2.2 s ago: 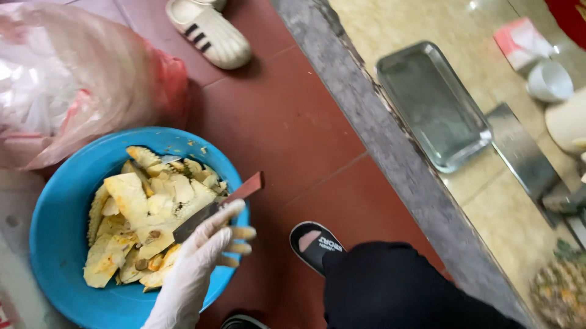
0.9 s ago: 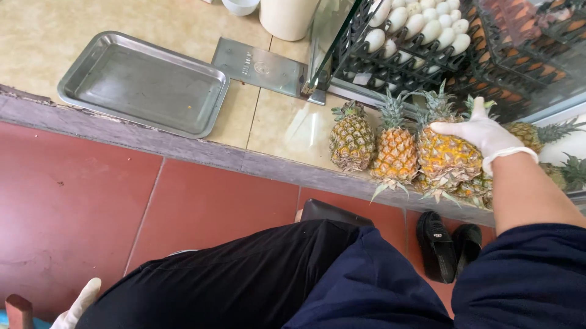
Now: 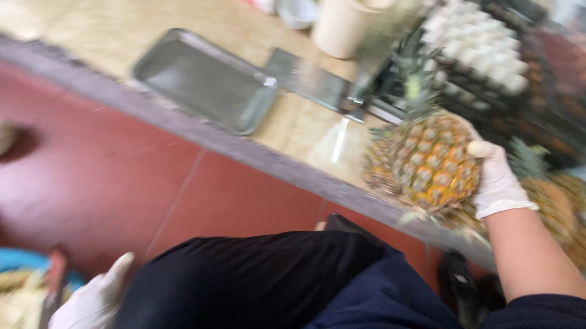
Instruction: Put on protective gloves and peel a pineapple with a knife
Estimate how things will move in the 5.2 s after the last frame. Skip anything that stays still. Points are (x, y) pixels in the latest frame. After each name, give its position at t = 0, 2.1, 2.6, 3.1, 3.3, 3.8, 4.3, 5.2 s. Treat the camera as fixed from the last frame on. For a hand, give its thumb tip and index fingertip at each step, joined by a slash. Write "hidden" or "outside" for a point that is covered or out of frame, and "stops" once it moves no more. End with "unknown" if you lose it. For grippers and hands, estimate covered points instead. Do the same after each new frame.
kitchen knife with a reddish-brown handle: (53, 285) (53, 285) (53, 285) (53, 285) (53, 285) (62, 282) (71, 279) (2, 309)
yellow-green pineapple: (436, 161) (115, 283) stops
orange pineapple: (427, 182) (427, 182) (329, 163) (223, 142) (178, 134) outside outside outside
left hand: (138, 298)/(125, 252) outside/(111, 315) outside (146, 319)/(135, 314) outside outside outside outside

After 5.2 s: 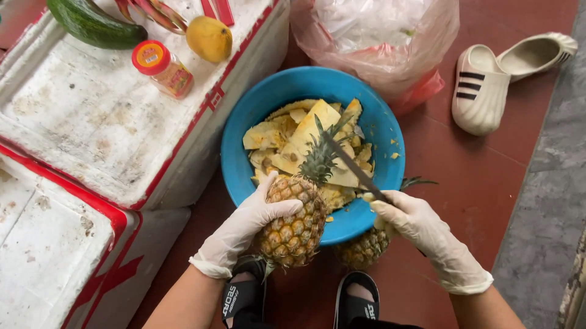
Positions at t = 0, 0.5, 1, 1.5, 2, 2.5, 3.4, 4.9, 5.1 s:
kitchen knife with a reddish-brown handle: (371, 187) (365, 208) (348, 163) (328, 176) (332, 194) (337, 196) (323, 193) (335, 198) (325, 177)
orange pineapple: (290, 221) (293, 223) (294, 233) (288, 218) (298, 232) (282, 233) (284, 228) (266, 224) (271, 228)
left hand: (317, 212)/(291, 176) (324, 209)/(297, 183) (325, 220)/(295, 189) (322, 214)/(270, 172) (300, 192)/(270, 169) (300, 219)/(279, 185) (302, 215)/(265, 185) (304, 240)/(276, 190) (305, 255)/(290, 197)
right hand: (372, 201)/(373, 203) (362, 217)/(383, 225) (342, 163)/(365, 191) (321, 176)/(347, 190) (326, 199)/(325, 219) (331, 198)/(340, 199) (318, 199)/(328, 226) (325, 194)/(360, 215) (317, 172)/(349, 192)

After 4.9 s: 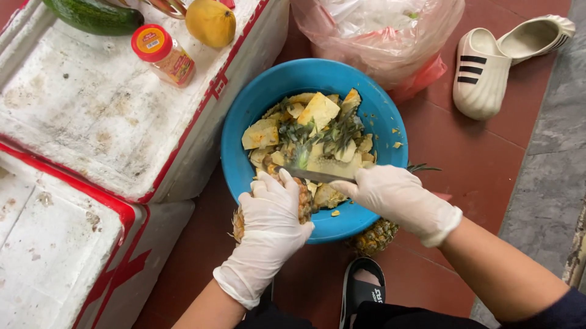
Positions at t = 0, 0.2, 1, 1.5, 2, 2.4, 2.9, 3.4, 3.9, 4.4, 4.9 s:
kitchen knife with a reddish-brown handle: (343, 180) (332, 160) (343, 171) (351, 177) (334, 150) (357, 127) (339, 127) (374, 137) (354, 98) (308, 151) (352, 183)
orange pineapple: (273, 209) (278, 213) (280, 219) (274, 210) (283, 211) (304, 188) (300, 164) (294, 164) (306, 153) (298, 163) (300, 171)
left hand: (312, 223)/(282, 175) (313, 238)/(296, 181) (307, 244)/(302, 188) (295, 222)/(268, 165) (303, 238)/(283, 172) (318, 225)/(301, 158) (315, 194)/(312, 148) (307, 189)/(293, 144) (316, 184)/(305, 139) (290, 154)/(297, 170) (311, 182)/(297, 188)
right hand: (333, 177)/(368, 196) (323, 155)/(356, 174) (346, 163)/(365, 177) (357, 175)/(373, 208) (325, 141)/(334, 186) (350, 132)/(343, 151) (349, 136)/(357, 163) (366, 137)/(357, 165) (325, 140)/(339, 109) (311, 192)/(320, 146) (371, 220)/(366, 185)

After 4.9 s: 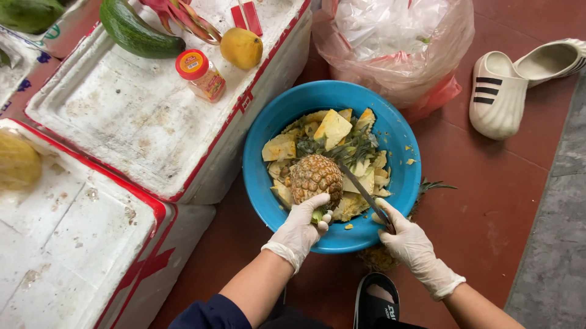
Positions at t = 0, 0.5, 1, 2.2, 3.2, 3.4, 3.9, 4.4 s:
kitchen knife with a reddish-brown handle: (366, 195) (378, 225) (363, 174) (357, 210) (365, 194) (354, 180) (359, 178) (359, 177)
orange pineapple: (316, 182) (317, 199) (322, 180) (323, 181) (325, 174) (328, 175) (324, 175) (320, 178)
left hand: (326, 192)/(312, 198) (322, 222)/(319, 220) (324, 211)/(291, 176) (324, 212)/(290, 180) (334, 212)/(291, 175) (333, 215)/(291, 176) (332, 214)/(290, 175) (324, 218)/(286, 177)
right hand: (384, 232)/(379, 198) (383, 243)/(381, 229) (368, 184)/(371, 203) (351, 223)/(382, 229) (353, 196)/(381, 208) (347, 182)/(375, 196) (354, 177)/(380, 195) (354, 176)/(379, 201)

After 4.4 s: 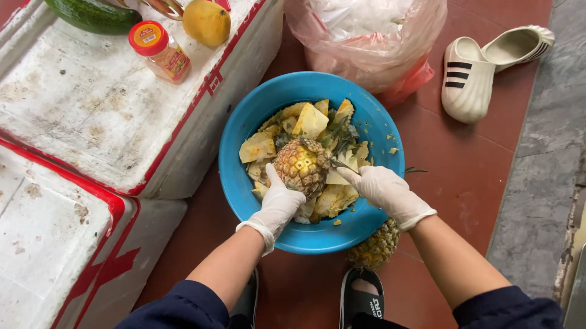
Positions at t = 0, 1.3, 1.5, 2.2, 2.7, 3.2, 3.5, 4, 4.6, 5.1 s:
kitchen knife with a reddish-brown handle: (341, 164) (337, 183) (328, 171) (322, 154) (329, 156) (351, 161) (343, 188) (322, 153) (322, 151) (326, 157)
orange pineapple: (300, 167) (304, 163) (305, 161) (303, 165) (302, 168) (306, 166) (307, 160) (311, 160) (310, 163) (306, 165)
left hand: (306, 208)/(265, 168) (312, 191)/(268, 176) (317, 187)/(271, 184) (311, 194)/(271, 178) (307, 198)/(270, 177) (308, 195)/(272, 166) (314, 178)/(275, 159) (316, 193)/(276, 158) (314, 194)/(273, 158) (311, 198)/(273, 160)
right hand: (336, 164)/(361, 189) (333, 192)/(364, 197) (318, 174)/(348, 185) (331, 172)/(345, 172) (332, 159)/(354, 180) (349, 162)/(360, 198) (342, 201)/(370, 206) (313, 161)/(343, 172) (319, 160)/(345, 175) (329, 160)/(354, 182)

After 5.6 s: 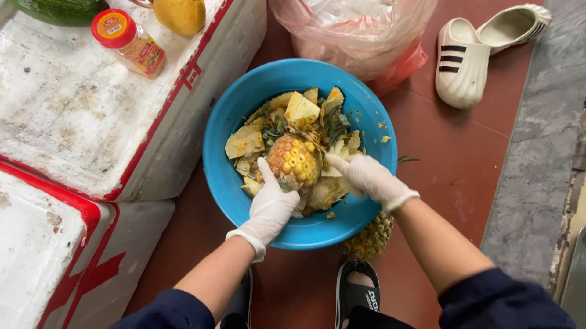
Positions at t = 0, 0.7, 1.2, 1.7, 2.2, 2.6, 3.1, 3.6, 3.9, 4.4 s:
kitchen knife with a reddish-brown handle: (322, 152) (309, 138) (327, 175) (308, 164) (328, 173) (304, 138) (300, 133) (330, 159) (317, 182) (313, 185)
left hand: (296, 197)/(258, 159) (292, 206)/(258, 166) (303, 188)/(252, 161) (303, 194)/(253, 160) (303, 193)/(255, 160) (301, 195)/(256, 162) (294, 202)/(253, 166) (300, 183)/(272, 177) (303, 187)/(258, 179) (299, 201)/(282, 188)
right hand: (322, 155)/(347, 184) (316, 143)/(330, 180) (333, 179)/(355, 196) (305, 169)/(334, 178) (331, 181)/(341, 186) (317, 167)/(310, 146) (294, 139)/(314, 168) (335, 167)/(340, 169) (334, 201)/(344, 200) (325, 202)/(348, 202)

